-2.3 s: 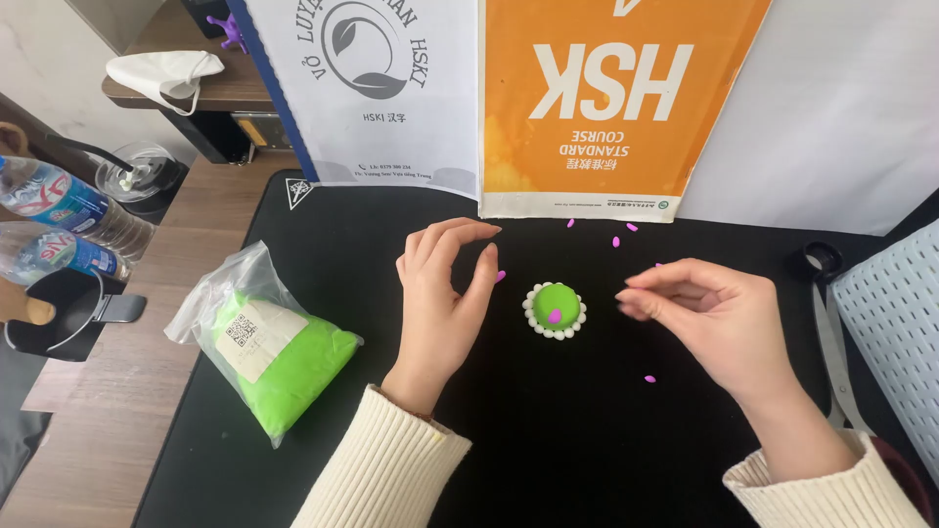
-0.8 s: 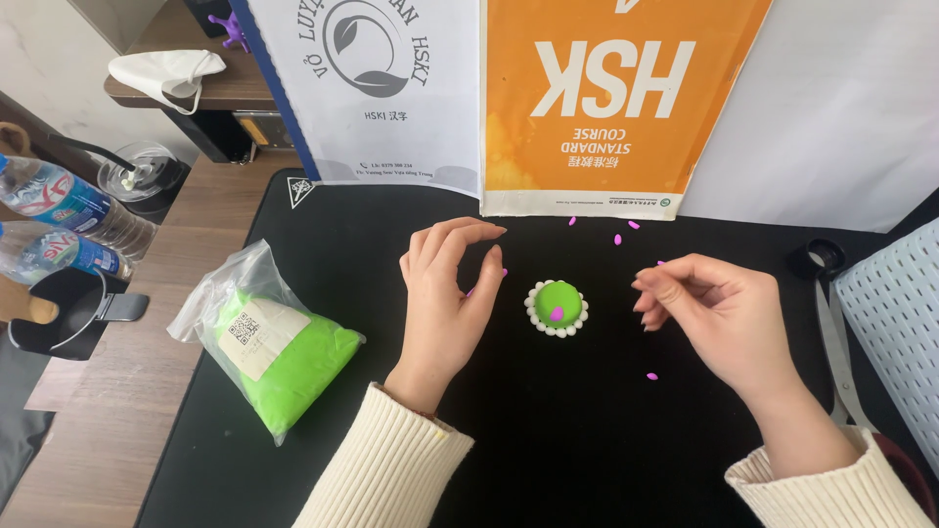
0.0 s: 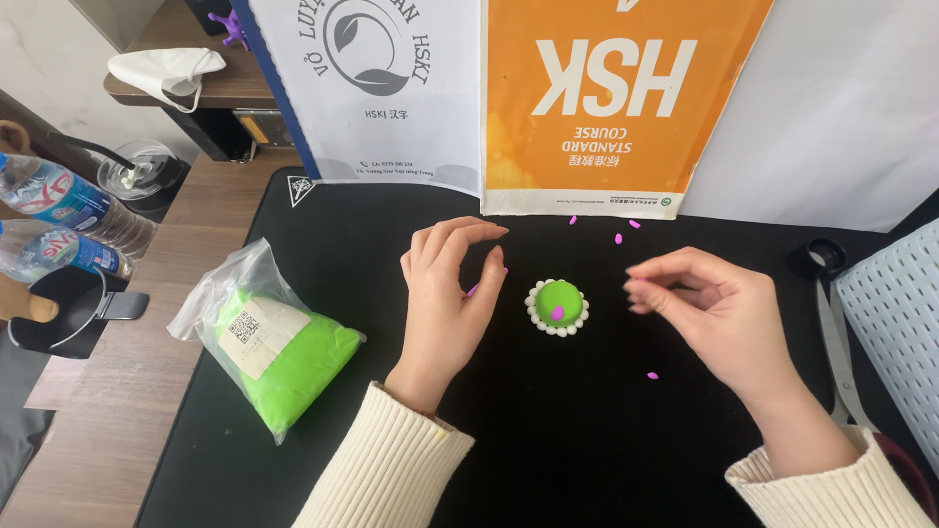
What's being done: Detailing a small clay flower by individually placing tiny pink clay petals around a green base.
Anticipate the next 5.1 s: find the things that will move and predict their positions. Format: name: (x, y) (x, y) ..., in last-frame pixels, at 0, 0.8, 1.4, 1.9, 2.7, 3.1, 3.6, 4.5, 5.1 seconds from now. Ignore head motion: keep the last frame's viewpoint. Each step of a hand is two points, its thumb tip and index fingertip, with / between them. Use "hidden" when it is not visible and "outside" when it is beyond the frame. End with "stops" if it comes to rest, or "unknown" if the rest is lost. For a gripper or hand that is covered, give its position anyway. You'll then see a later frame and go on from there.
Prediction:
tiny pink clay petal: hidden hidden hidden hidden hidden (671, 296) (642, 292) (653, 270) (660, 257)
left hand: (497, 256)/(505, 238) (497, 257)/(505, 238) (497, 257)/(505, 238) (498, 257)/(506, 239) (518, 264)/(524, 248) (598, 317)/(604, 293) (571, 292)/(579, 276) (489, 248)/(503, 238) (450, 237)/(466, 231)
right hand: (632, 292)/(635, 278) (653, 269)/(638, 258) (639, 280)/(637, 269) (645, 285)/(645, 293) (628, 297)/(632, 284) (675, 297)/(660, 284) (654, 303)/(636, 289) (667, 265)/(667, 266) (662, 266)/(657, 243)

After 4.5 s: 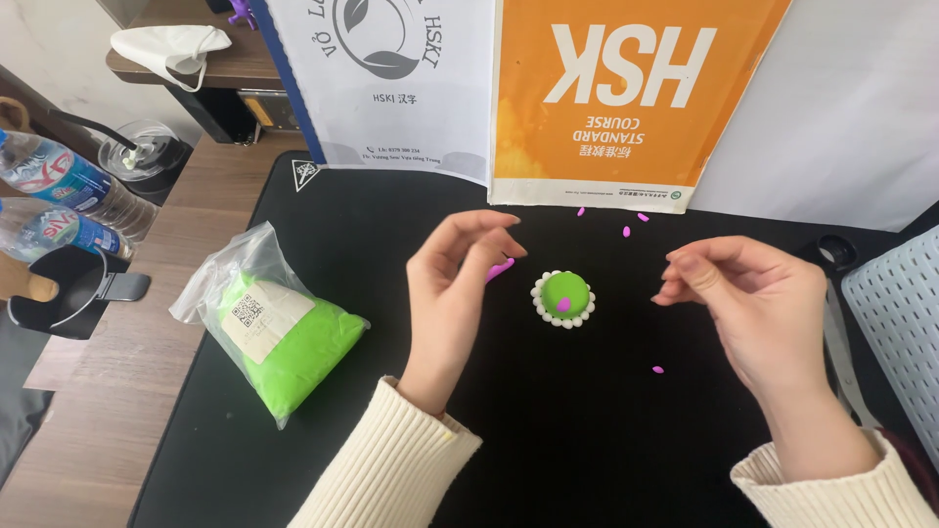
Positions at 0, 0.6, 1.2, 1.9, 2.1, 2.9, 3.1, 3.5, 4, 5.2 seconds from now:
left hand: (498, 236)/(513, 226) (458, 224)/(475, 218) (446, 227)/(461, 218) (450, 227)/(463, 218) stops
right hand: (677, 258)/(676, 259) (673, 259)/(667, 235) (677, 261)/(676, 257) (683, 255)/(677, 261) (683, 254)/(669, 250) (667, 266)/(657, 242) (662, 272)/(661, 266) (649, 280)/(657, 269) (650, 281)/(655, 266) (664, 268)/(649, 251)

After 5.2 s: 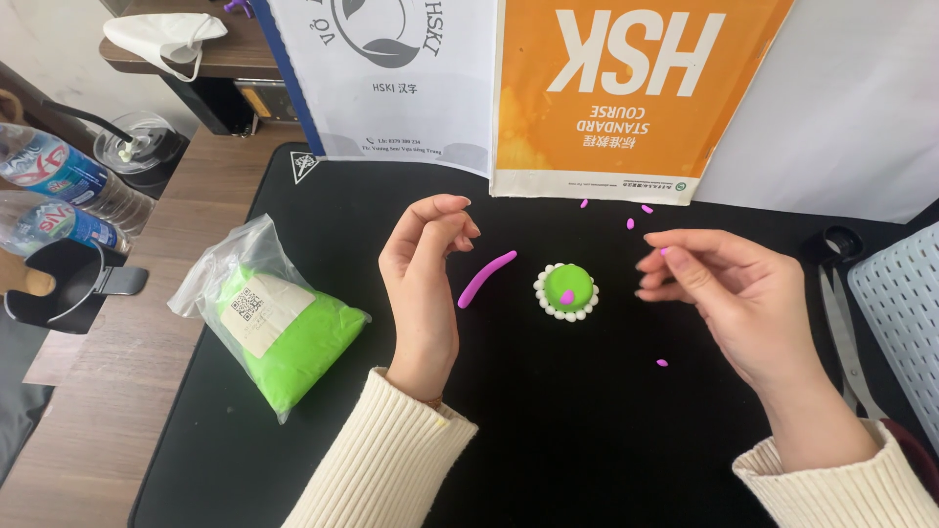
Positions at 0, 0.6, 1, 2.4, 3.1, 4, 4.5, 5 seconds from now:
left hand: (454, 220)/(468, 210) (456, 218)/(470, 209) (458, 218)/(471, 211) (456, 221)/(473, 212) (465, 218)/(479, 212) (507, 236)/(522, 226) (502, 229)/(516, 225) (500, 229)/(514, 222)
right hand: (666, 259)/(651, 242) (660, 261)/(650, 241) (658, 263)/(658, 258) (655, 279)/(657, 263) (654, 273)/(645, 255) (666, 258)/(651, 249) (662, 270)/(662, 246) (669, 264)/(675, 246)

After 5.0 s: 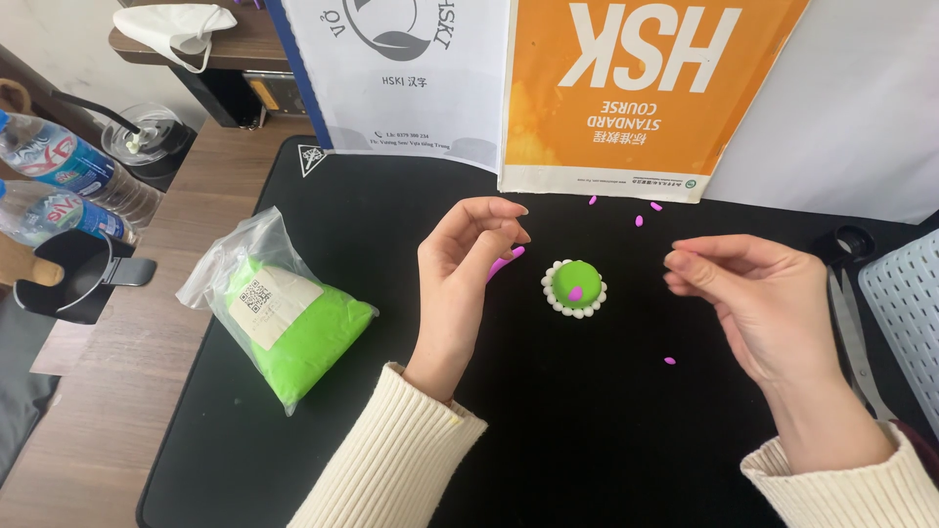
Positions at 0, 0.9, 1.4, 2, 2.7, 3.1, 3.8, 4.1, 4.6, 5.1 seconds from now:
tiny pink clay petal: hidden hidden hidden hidden (679, 245) (678, 244) (677, 243) (675, 244) (606, 277) (603, 278)
left hand: (507, 225)/(521, 218) (508, 228)/(525, 219) (512, 230)/(526, 220) (509, 230)/(526, 220) (513, 228)/(526, 220) (512, 226)/(524, 218) (512, 227)/(524, 219) (514, 229)/(528, 220) (532, 238)/(543, 233) (531, 243)/(546, 232)
right hand: (677, 263)/(683, 244) (665, 269)/(667, 265) (663, 272)/(669, 276) (685, 257)/(693, 255) (683, 262)/(675, 229) (682, 260)/(674, 245) (691, 256)/(673, 237) (698, 250)/(671, 239) (615, 297)/(613, 280) (611, 290)/(613, 286)

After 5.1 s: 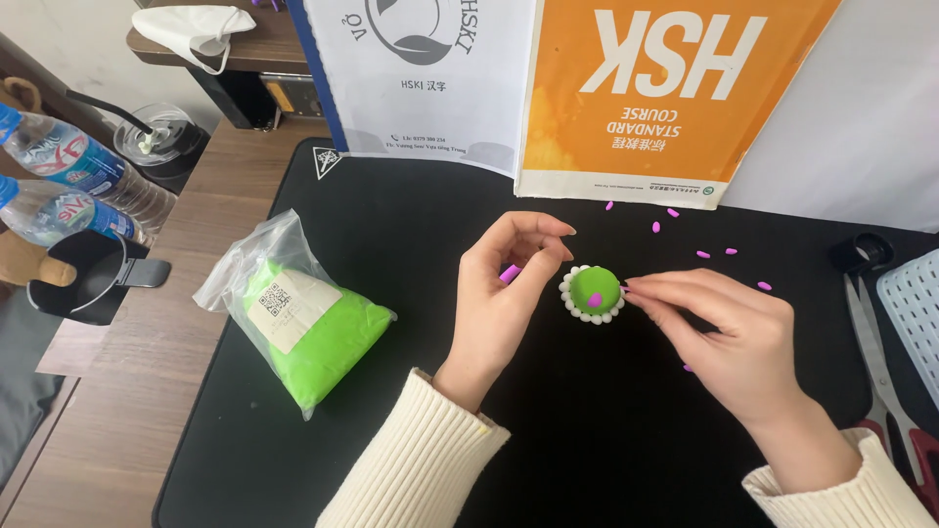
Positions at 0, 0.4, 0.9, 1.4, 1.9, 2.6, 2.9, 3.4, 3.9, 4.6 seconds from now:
tiny pink clay petal: (624, 285) (615, 292) (602, 296) (605, 296) (607, 298) (603, 294) (602, 295) (610, 297) (610, 297) (636, 283)
left hand: (553, 248)/(568, 238) (551, 250)/(567, 238) (552, 249)/(567, 239) (551, 247)/(567, 238) (549, 249)/(565, 237) (550, 240)/(564, 232) (544, 234)/(558, 230) (585, 254)/(576, 241) (613, 331)/(596, 248) (649, 304)/(598, 271)
right hand: (631, 297)/(634, 292) (624, 291)/(626, 296) (619, 291)/(619, 298) (622, 290)/(617, 301) (640, 303)/(619, 298) (621, 304)/(607, 290) (618, 305)/(605, 293) (768, 278)/(777, 278) (763, 285)/(762, 289) (705, 282)/(699, 259)

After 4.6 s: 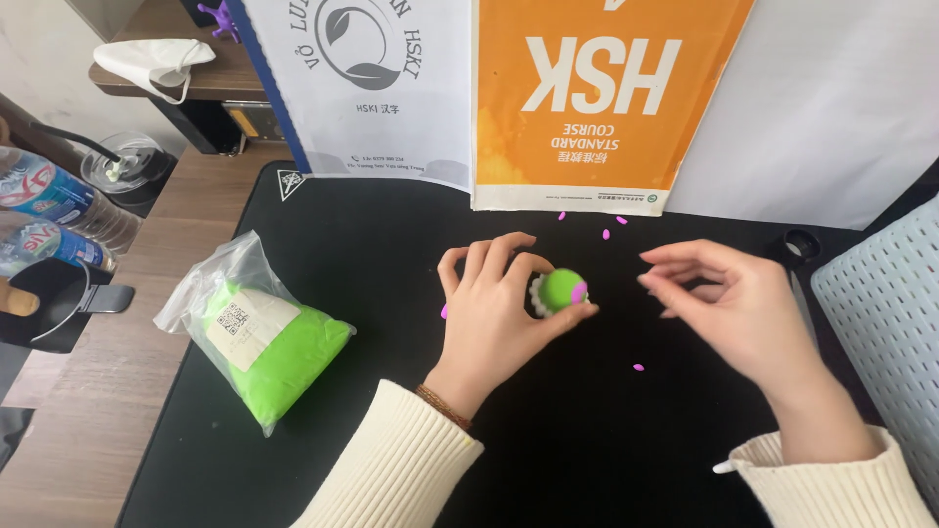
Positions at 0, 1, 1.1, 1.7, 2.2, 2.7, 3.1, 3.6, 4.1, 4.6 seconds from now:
tiny pink clay petal: (581, 287) (570, 280) (571, 280) (568, 270) stops
left hand: (593, 307)/(547, 278) (565, 327)/(549, 256) (560, 321)/(558, 273) (574, 303)/(531, 250) (526, 256)/(512, 232) stops
right hand: (646, 284)/(642, 262) (649, 275)/(636, 257) (648, 270)/(636, 264) (644, 277)/(648, 275) (637, 285)/(643, 278) (649, 269)/(637, 269) (639, 286)/(638, 285) (634, 293)/(643, 291) (637, 284)/(643, 277) (646, 274)/(647, 263)

